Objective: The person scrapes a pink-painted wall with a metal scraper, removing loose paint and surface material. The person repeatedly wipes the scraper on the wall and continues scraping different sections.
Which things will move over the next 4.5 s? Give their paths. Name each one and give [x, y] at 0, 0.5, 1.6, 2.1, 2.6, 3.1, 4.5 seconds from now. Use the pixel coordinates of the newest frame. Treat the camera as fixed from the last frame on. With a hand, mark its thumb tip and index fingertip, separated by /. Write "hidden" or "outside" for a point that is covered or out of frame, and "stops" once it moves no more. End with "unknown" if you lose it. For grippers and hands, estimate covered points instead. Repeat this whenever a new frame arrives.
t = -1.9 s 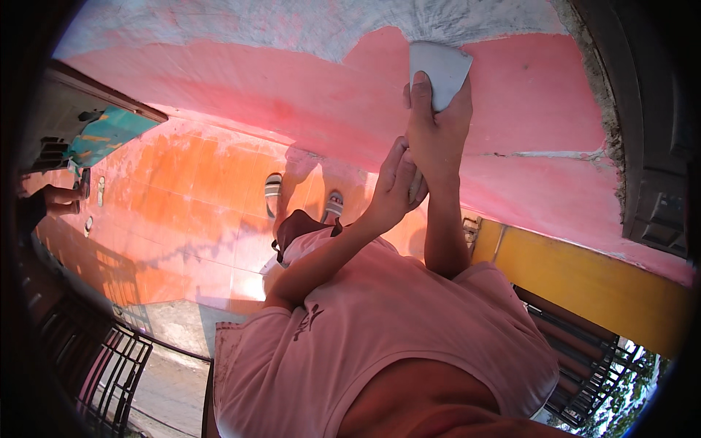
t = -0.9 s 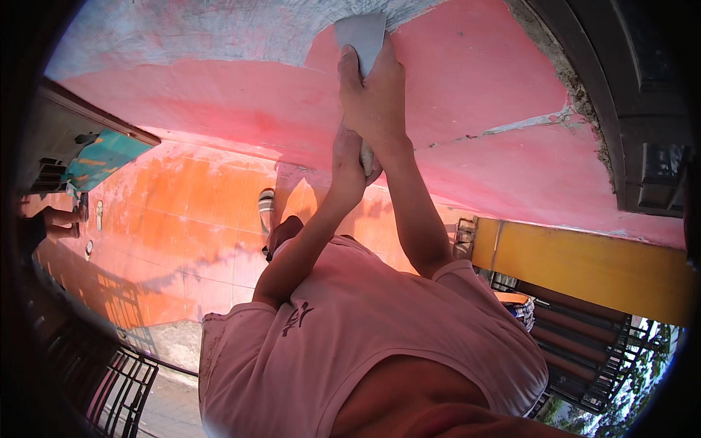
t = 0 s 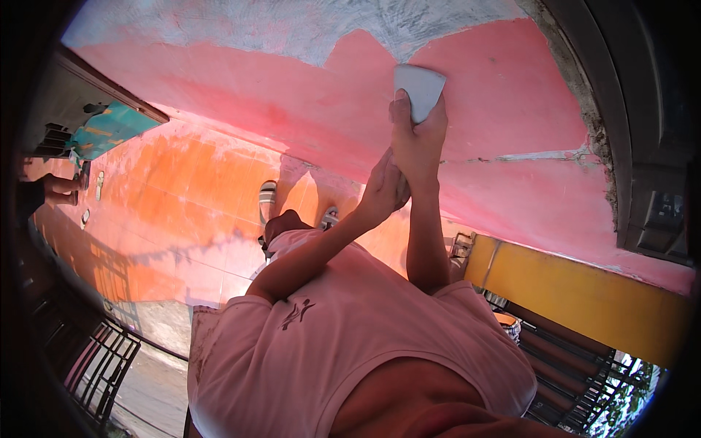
metal paint scraper: [418, 99] [418, 96] [413, 93] [400, 75] [402, 82] [385, 63] [398, 70]
left hand: [396, 155]/[414, 146] [397, 155]/[415, 143] [392, 153]/[413, 153] [381, 143]/[404, 149] [376, 142]/[401, 151] stops
right hand: [405, 95]/[409, 87] [402, 92]/[406, 91] [398, 90]/[402, 82] [387, 78]/[393, 68] [384, 77]/[392, 65] [376, 68]/[385, 57] [380, 68]/[390, 56]

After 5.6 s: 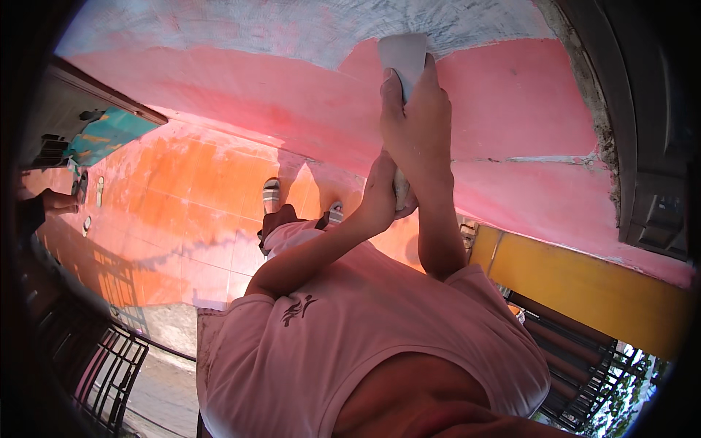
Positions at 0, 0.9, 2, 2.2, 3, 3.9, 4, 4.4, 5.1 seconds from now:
metal paint scraper: [406, 72] [408, 71] [404, 65] [410, 70] [404, 69] [402, 66] [399, 67] [397, 62] [424, 85]
left hand: [381, 143]/[413, 159] [383, 137]/[409, 142] [378, 134]/[409, 152] [380, 136]/[410, 142] [378, 135]/[403, 147] [371, 132]/[403, 149] [372, 132]/[404, 151] [367, 129]/[400, 142] [385, 143]/[407, 157]
right hand: [385, 71]/[399, 60] [391, 74]/[406, 55] [393, 74]/[407, 61] [390, 76]/[405, 58] [389, 72]/[401, 64] [388, 74]/[408, 57] [383, 72]/[401, 56] [378, 71]/[392, 64] [403, 82]/[412, 73]

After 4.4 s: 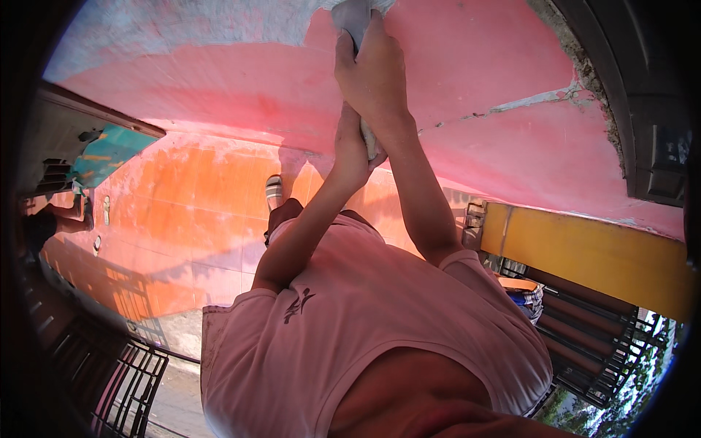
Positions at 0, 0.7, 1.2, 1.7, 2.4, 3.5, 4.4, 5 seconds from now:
metal paint scraper: [355, 28] [385, 45] [377, 50] [341, 28] [360, 41] [353, 50] [329, 44] [337, 34]
left hand: [338, 96]/[373, 104] [356, 105]/[383, 118] [356, 106]/[380, 110] [336, 98]/[360, 105] [346, 106]/[368, 112] [328, 99]/[338, 83] [308, 97]/[319, 91] [315, 96]/[324, 82]
right hand: [337, 39]/[351, 32] [363, 45]/[373, 37] [357, 47]/[360, 39] [335, 35]/[343, 28] [345, 42]/[355, 35] [344, 35]/[338, 36] [323, 25]/[320, 28] [326, 25]/[325, 30]

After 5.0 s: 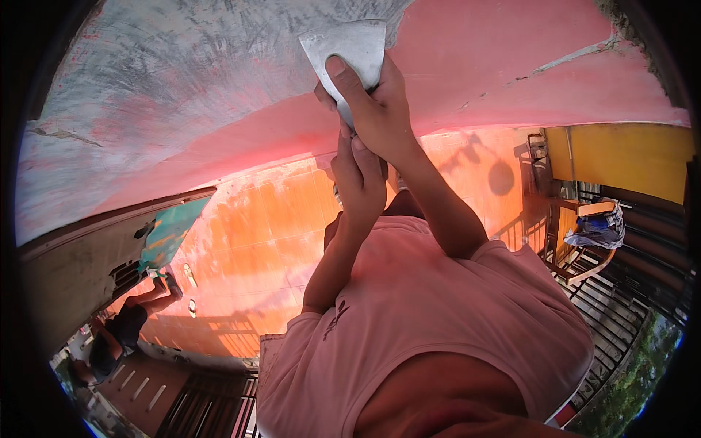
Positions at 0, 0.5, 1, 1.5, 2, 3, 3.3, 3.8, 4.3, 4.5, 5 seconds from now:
metal paint scraper: [348, 65] [333, 68] [336, 86] [347, 80] [344, 95] [340, 98] [340, 100] [333, 105] [326, 145] [320, 138] [302, 124]
left hand: [361, 140]/[359, 114] [348, 141]/[344, 113] [347, 146]/[343, 119] [364, 147]/[352, 124] [350, 149]/[350, 124] [335, 152]/[335, 130] [333, 154]/[337, 134] [329, 158]/[339, 146] [322, 194]/[326, 179] [327, 197]/[314, 167] [320, 179]/[322, 165]
right hand: [336, 68]/[334, 69] [321, 71]/[321, 73] [321, 81]/[319, 80] [333, 73]/[330, 77] [328, 90]/[330, 85] [321, 95]/[322, 93] [321, 96]/[322, 94] [317, 104]/[316, 103] [329, 148]/[342, 127] [319, 161]/[324, 141] [314, 128]/[308, 128]

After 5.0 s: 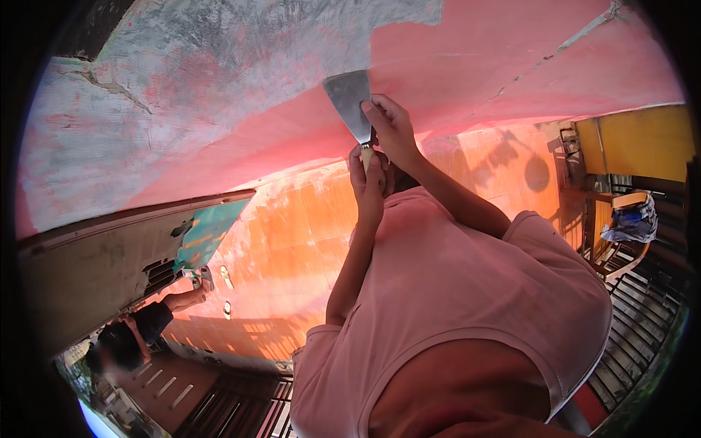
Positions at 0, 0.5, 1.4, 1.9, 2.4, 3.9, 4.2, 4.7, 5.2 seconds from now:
metal paint scraper: [353, 105] [354, 105] [339, 76] [354, 104] [359, 106] [346, 93] [346, 88] [341, 84] [345, 90]
left hand: [373, 157]/[373, 145] [368, 144]/[381, 145] [350, 118]/[366, 113] [364, 139]/[376, 132] [372, 143]/[384, 136] [365, 134]/[376, 128] [374, 130]/[376, 122] [363, 133]/[375, 129] [365, 133]/[380, 131]
right hand: [366, 108]/[359, 110] [369, 104]/[363, 109] [357, 69]/[348, 77] [372, 95]/[367, 108] [374, 95]/[370, 108] [365, 76]/[363, 96] [366, 71]/[364, 92] [367, 69]/[364, 90] [368, 75]/[365, 95]

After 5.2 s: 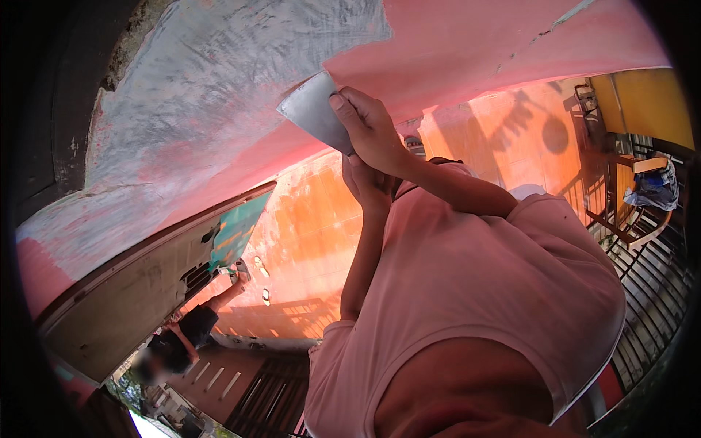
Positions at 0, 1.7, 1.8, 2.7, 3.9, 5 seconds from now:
metal paint scraper: [319, 115] [332, 124] [329, 119] [321, 116] [356, 94] [390, 95]
left hand: [349, 152]/[365, 144] [358, 156]/[368, 145] [359, 156]/[370, 146] [354, 152]/[365, 142] [376, 154]/[390, 144] [367, 130]/[366, 102]
right hand: [336, 101]/[339, 119] [342, 103]/[346, 121] [342, 103]/[346, 121] [338, 100]/[340, 120] [421, 54]/[382, 101] [436, 136]/[413, 102]

